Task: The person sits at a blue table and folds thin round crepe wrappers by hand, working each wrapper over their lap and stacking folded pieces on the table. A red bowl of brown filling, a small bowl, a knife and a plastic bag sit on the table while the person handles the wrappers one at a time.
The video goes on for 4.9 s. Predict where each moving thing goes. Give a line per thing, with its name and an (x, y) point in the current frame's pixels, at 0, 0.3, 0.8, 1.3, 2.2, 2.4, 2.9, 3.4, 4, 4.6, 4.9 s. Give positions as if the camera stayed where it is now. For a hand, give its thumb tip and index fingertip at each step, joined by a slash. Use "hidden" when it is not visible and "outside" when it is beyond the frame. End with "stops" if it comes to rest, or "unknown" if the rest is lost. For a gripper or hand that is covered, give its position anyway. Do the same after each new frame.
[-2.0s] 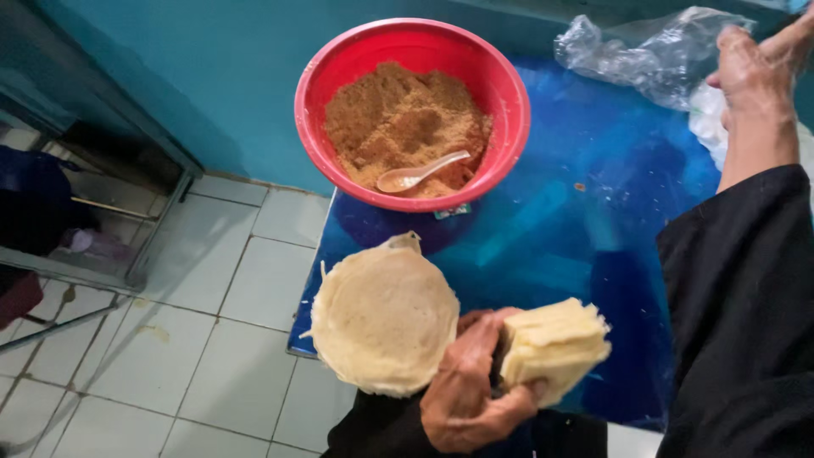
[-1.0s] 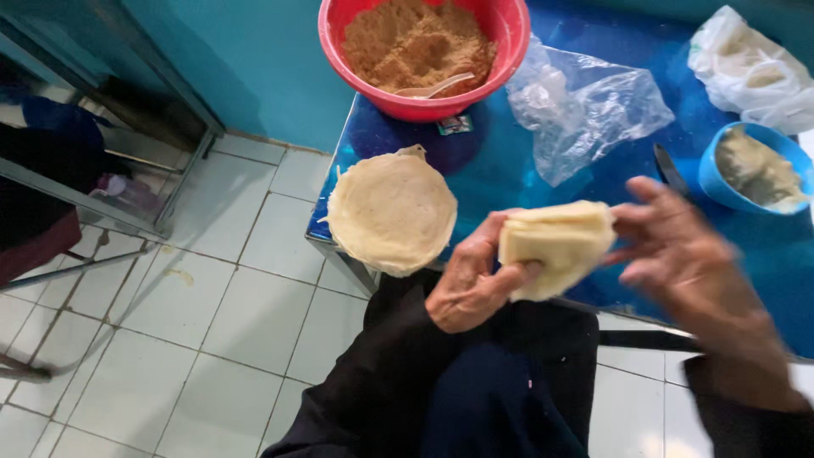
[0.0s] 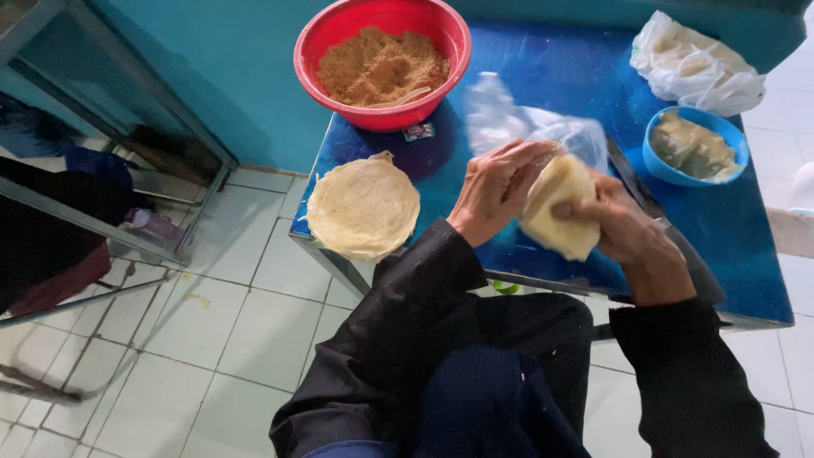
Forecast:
stack of folded crepe wrappers: (561, 207) (587, 197) (567, 191) (531, 175) (524, 173) (543, 172) (549, 189) (546, 163) (532, 109) (546, 125) (552, 120)
clear plastic bag: (528, 130) (514, 148) (531, 172) (548, 194) (555, 211) (580, 222) (562, 233) (577, 227) (583, 181) (578, 194) (577, 180)
left hand: (535, 169)/(554, 147) (553, 219)/(585, 190) (565, 281)/(609, 266) (579, 311)/(612, 299) (633, 297)/(650, 278) (604, 297)/(574, 241) (482, 188)/(486, 187) (517, 240)/(480, 182) (542, 204)/(534, 147) (536, 189)/(537, 151) (549, 189)/(564, 155)
right hand: (568, 205)/(547, 180) (599, 193)/(567, 159) (592, 192)/(558, 156) (526, 186)/(553, 147) (533, 190)/(536, 163) (548, 211)/(542, 187) (567, 197)/(565, 179) (568, 169)/(575, 148) (553, 143)/(566, 123) (556, 152)/(589, 108) (559, 147)/(576, 107)

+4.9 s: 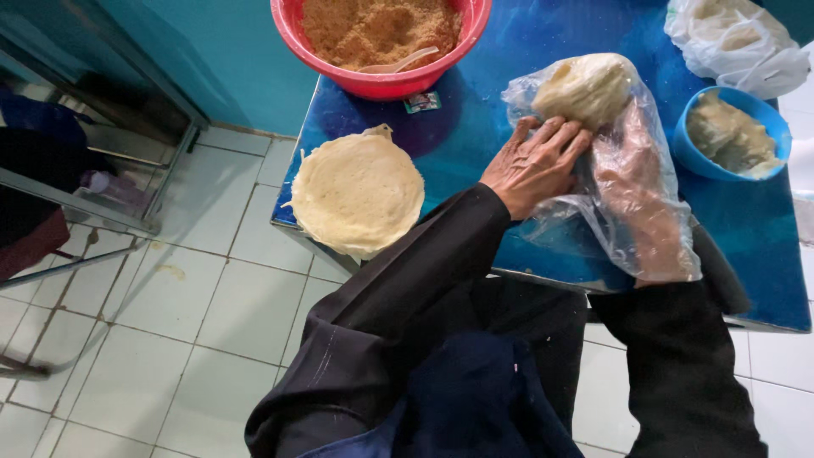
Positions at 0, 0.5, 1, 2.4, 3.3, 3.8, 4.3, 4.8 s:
stack of folded crepe wrappers: (586, 89) (586, 89) (615, 102) (599, 32) (586, 30) (586, 30) hidden hidden
clear plastic bag: (604, 165) (609, 185) (611, 185) (633, 115) (580, 138) stops
stack of round crepe wrappers: (357, 195) (357, 195) (357, 195) (357, 195) (363, 187) (378, 223) (475, 330) (461, 343)
left hand: (566, 171)/(587, 133) (566, 172)/(575, 131) (582, 155)/(624, 143) (593, 66)/(607, 45) (363, 178)/(315, 130) (373, 234)/(331, 206) (433, 349)/(408, 311) (419, 338)/(453, 320)
right hand: (585, 124)/(608, 77) (598, 217)/(592, 173) (578, 209)/(584, 175) (590, 243)/(593, 221) (575, 237)/(581, 221) (539, 283)/(538, 255) (514, 361)/(520, 328) (471, 420)/(465, 393)

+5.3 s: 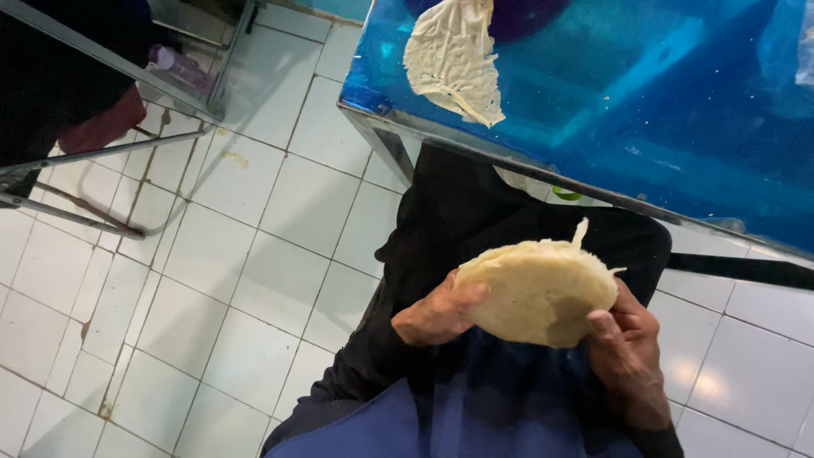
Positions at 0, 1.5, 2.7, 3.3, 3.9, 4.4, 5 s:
stack of round crepe wrappers: (537, 293) (481, 288) (591, 281) (592, 299) (595, 294) (570, 295) (549, 307)
left hand: (485, 289)/(521, 261) (442, 264)/(465, 249) (513, 248)/(539, 226) (536, 279)/(576, 279) (567, 329)/(582, 271) (549, 305)/(560, 283) (528, 308)/(539, 294)
right hand: (594, 308)/(579, 272) (620, 261)/(601, 275) (633, 302)/(630, 288) (611, 325)/(640, 314) (606, 325)/(608, 321) (565, 319)/(574, 310) (568, 309)/(565, 303)

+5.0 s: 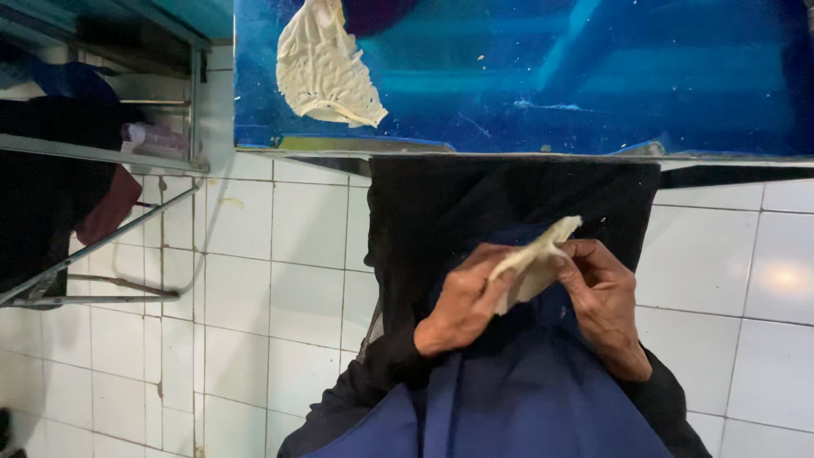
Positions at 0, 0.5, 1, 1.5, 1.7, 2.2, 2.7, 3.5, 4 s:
stack of round crepe wrappers: (532, 263) (502, 257) (461, 255) (438, 237) (448, 234) (455, 236) (502, 249) (537, 244) (532, 246)
single round crepe wrapper: hidden (554, 242) (563, 252) (643, 236) (704, 130) outside (499, 48) stops
left hand: (508, 271)/(517, 253) (474, 253)/(491, 249) (419, 247)/(437, 224) (389, 228)/(413, 206) (401, 222)/(421, 200) (411, 225)/(433, 203) (456, 226)/(487, 209) (502, 281)/(515, 227) (514, 305)/(517, 223)
right hand: (555, 259)/(552, 253) (587, 244)/(573, 231) (630, 238)/(613, 215) (746, 220)/(738, 201) (791, 79)/outside (544, 55)/(541, 28) (545, 270)/(566, 218) (566, 278)/(584, 265) (538, 305)/(541, 281)

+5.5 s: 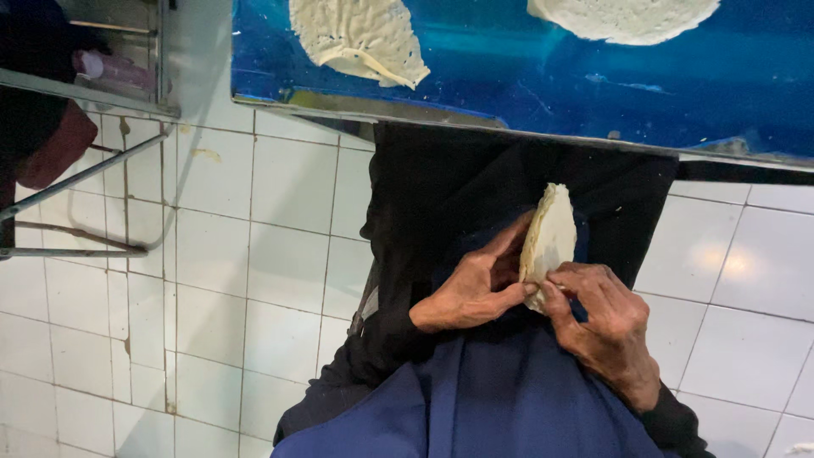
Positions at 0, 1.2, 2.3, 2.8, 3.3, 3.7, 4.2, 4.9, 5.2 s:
stack of round crepe wrappers: (548, 244) (546, 249) (546, 254) (537, 248) (531, 246) (533, 240) (513, 237) (489, 218) (495, 203)
single round crepe wrapper: hidden hidden hidden hidden hidden hidden (566, 246) (587, 238) (655, 267)
left hand: (532, 290)/(535, 212) (535, 281)/(539, 220) (529, 265)/(531, 227) (525, 260)/(530, 235) (518, 234)/(516, 226) (518, 249)/(517, 236) (483, 225)/(492, 220) (446, 201)/(462, 180) (449, 190)/(466, 169)
right hand: (542, 285)/(557, 276) (543, 288)/(555, 273) (553, 268)/(556, 260) (550, 256)/(559, 240) (578, 241)/(563, 232) (559, 243)/(554, 234) (590, 237)/(579, 225) (643, 243)/(628, 229) (738, 264)/(713, 257)

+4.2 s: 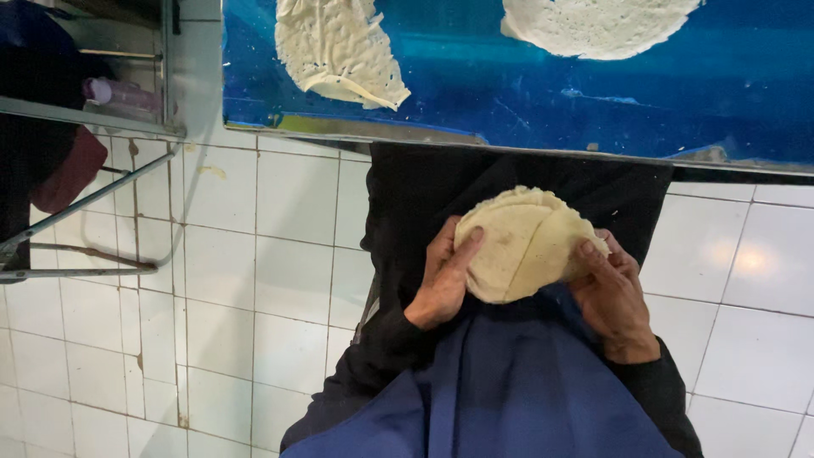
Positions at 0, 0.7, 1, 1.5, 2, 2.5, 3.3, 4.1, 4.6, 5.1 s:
stack of round crepe wrappers: (509, 244) (484, 226) (490, 211) (495, 197) (498, 200) (504, 204) (560, 233) (553, 251) (541, 259) (530, 251)
single round crepe wrapper: (560, 252) (579, 244) (646, 270) outside outside (630, 34) stops
left hand: (478, 233)/(487, 228) (441, 212)/(456, 189) (445, 200)/(460, 179) (460, 178)/(473, 163) (464, 179)/(478, 166) (466, 188)/(479, 170) (529, 278)/(545, 229) (531, 285)/(542, 234) (528, 283)/(539, 244) (515, 275)/(519, 237)
right hand: (586, 241)/(575, 230) (638, 246)/(623, 232) (732, 265)/(708, 258) outside outside (744, 135)/(760, 102) (591, 269)/(629, 248) (568, 279)/(566, 272) (539, 286)/(548, 269) (529, 305)/(543, 281)

